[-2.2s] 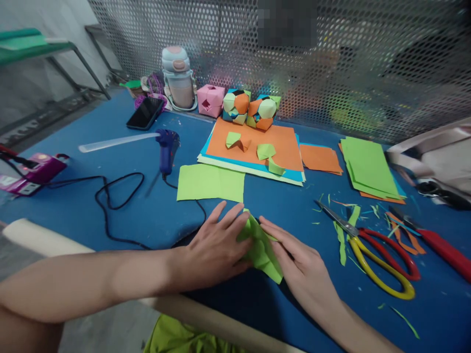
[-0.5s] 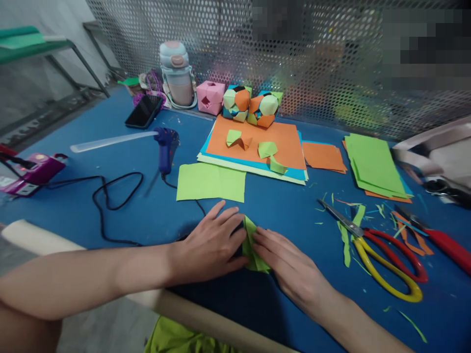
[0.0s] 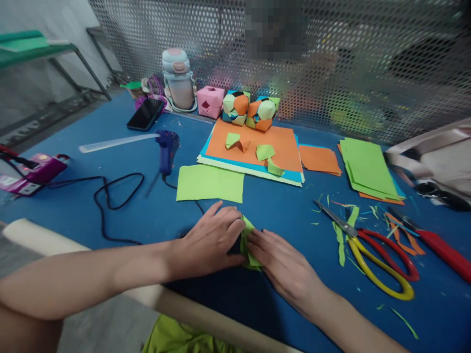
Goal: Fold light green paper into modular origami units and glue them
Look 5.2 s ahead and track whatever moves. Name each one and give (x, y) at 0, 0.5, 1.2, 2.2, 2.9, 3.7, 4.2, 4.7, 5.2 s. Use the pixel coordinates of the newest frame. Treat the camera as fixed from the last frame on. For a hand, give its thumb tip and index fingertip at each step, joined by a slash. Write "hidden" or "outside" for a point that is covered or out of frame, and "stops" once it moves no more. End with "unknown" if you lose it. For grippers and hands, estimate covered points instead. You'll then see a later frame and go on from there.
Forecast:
light green paper square: (249, 244) (247, 244) (246, 244) (245, 245) (246, 238) (246, 237) (257, 251) stops
left hand: (245, 257)/(245, 231) (242, 256)/(245, 225) (235, 247)/(246, 219) (239, 229)/(245, 232) (243, 233)/(241, 230) unknown
right hand: (264, 263)/(245, 248) (258, 260)/(243, 248) (254, 260)/(240, 248) (251, 260)/(239, 250) (248, 268)/(238, 257) (248, 267)/(237, 258) (267, 264)/(263, 242) (277, 267)/(267, 250) (278, 271)/(275, 257)

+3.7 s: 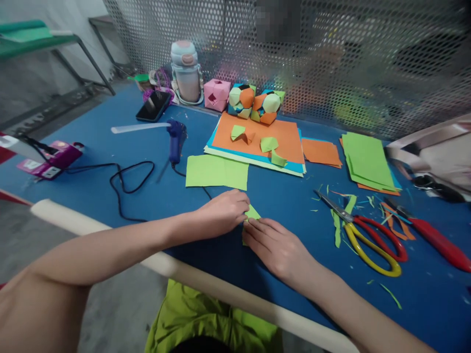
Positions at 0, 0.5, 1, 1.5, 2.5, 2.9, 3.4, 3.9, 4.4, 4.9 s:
light green paper square: (251, 218) (261, 231) (262, 231) (260, 232) (272, 220) (268, 219) (262, 208) (275, 224) (272, 222) (272, 216)
right hand: (252, 243)/(242, 237) (270, 241)/(266, 222) (279, 244)/(269, 230) (279, 247)/(276, 236) (288, 221)/(283, 224) (287, 215)/(279, 215) (283, 239)/(270, 240) (296, 247)/(280, 246) (300, 250)/(285, 238) (281, 240)/(275, 235)

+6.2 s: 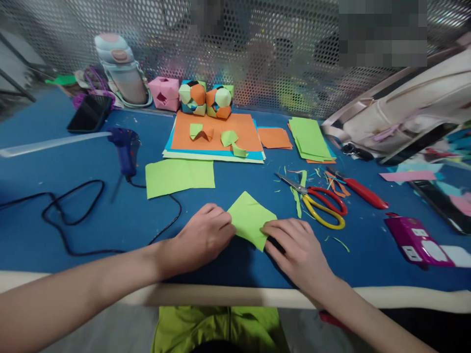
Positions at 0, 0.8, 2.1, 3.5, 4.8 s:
light green paper square: (252, 219) (244, 213) stops
left hand: (231, 232)/(225, 240) (220, 242)/(219, 245) (218, 217)/(225, 218) (221, 217)/(225, 219) (234, 246)/(231, 231)
right hand: (267, 236)/(262, 233) (259, 218)/(263, 227) (254, 209)/(257, 214) stops

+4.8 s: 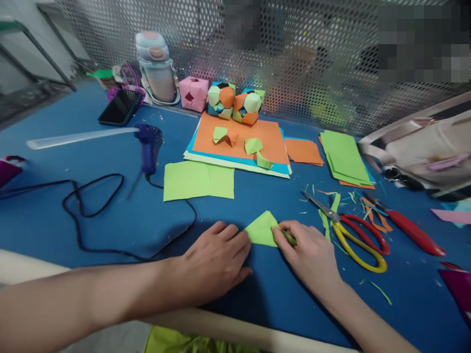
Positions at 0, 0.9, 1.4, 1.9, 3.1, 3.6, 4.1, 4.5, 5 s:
light green paper square: (264, 230) (262, 231) (264, 230) (265, 228) (269, 232) (265, 232) (281, 230) (280, 242) (280, 209)
left hand: (251, 271)/(248, 251) (235, 249)/(226, 253) (249, 258)/(247, 257) (259, 271)/(270, 253) (255, 287)/(253, 251) (251, 262)/(244, 245) (256, 227)/(255, 196) (269, 232)/(262, 219) (281, 221)/(279, 224)
right hand: (276, 228)/(280, 232) (276, 228)/(280, 232) (277, 228)/(281, 232) (278, 227)/(282, 224) (280, 298)/(290, 245) (275, 236)/(275, 209) (297, 237)/(301, 220) (289, 238)/(292, 237) (287, 236)/(286, 235)

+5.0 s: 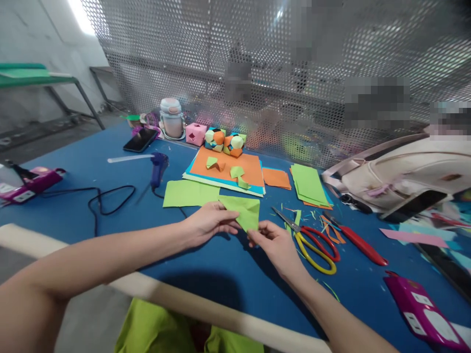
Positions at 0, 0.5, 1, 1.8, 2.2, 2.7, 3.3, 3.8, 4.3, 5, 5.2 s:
light green paper square: (244, 211) (234, 220) (247, 225) (248, 215) (242, 229) (244, 227) (240, 227) (243, 231) (245, 230) (246, 237) (248, 234)
left hand: (243, 217)/(243, 220) (233, 213)/(230, 214) (233, 208)/(240, 209) (234, 208)/(238, 210) (244, 225)/(244, 226) (240, 218)/(240, 219) (238, 215)/(242, 219) (232, 218)/(232, 221) (239, 230)/(244, 224) (226, 232)/(239, 226) (225, 230)/(236, 226)
right hand: (249, 229)/(251, 232) (260, 222)/(257, 217) (263, 218)/(266, 225) (259, 226)/(254, 229) (250, 231)/(249, 234) (253, 228)/(253, 239) (244, 243)/(253, 252) (259, 225)/(263, 235) (255, 227)/(256, 229) (258, 228)/(256, 227) (261, 227)/(259, 227)

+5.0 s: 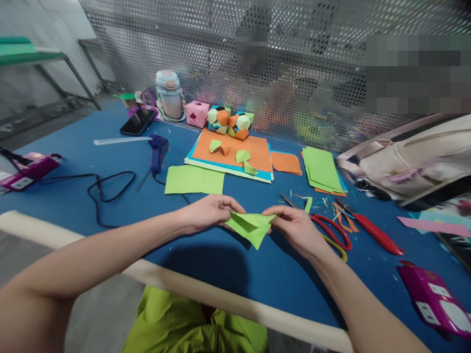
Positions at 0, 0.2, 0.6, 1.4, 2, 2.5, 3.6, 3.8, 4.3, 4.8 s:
light green paper square: (252, 227) (255, 224) (257, 222) (254, 212) (257, 219) (254, 238) (253, 246) (253, 246) (259, 239) (264, 234)
left hand: (231, 221)/(245, 215) (229, 219)/(241, 215) (240, 213)/(242, 215) (239, 211)/(243, 206) (241, 220)/(246, 211) (256, 228)/(252, 230) (256, 233)/(248, 241) (256, 233)/(247, 241) (258, 233)/(248, 241) (257, 234)/(255, 235)
right hand: (266, 217)/(264, 215) (269, 216)/(267, 216) (271, 215)/(269, 215) (275, 203)/(273, 207) (277, 203)/(275, 212) (271, 214)/(276, 227) (270, 217)/(264, 219) (269, 215)/(264, 220) (274, 210)/(272, 219) (274, 204)/(275, 212)

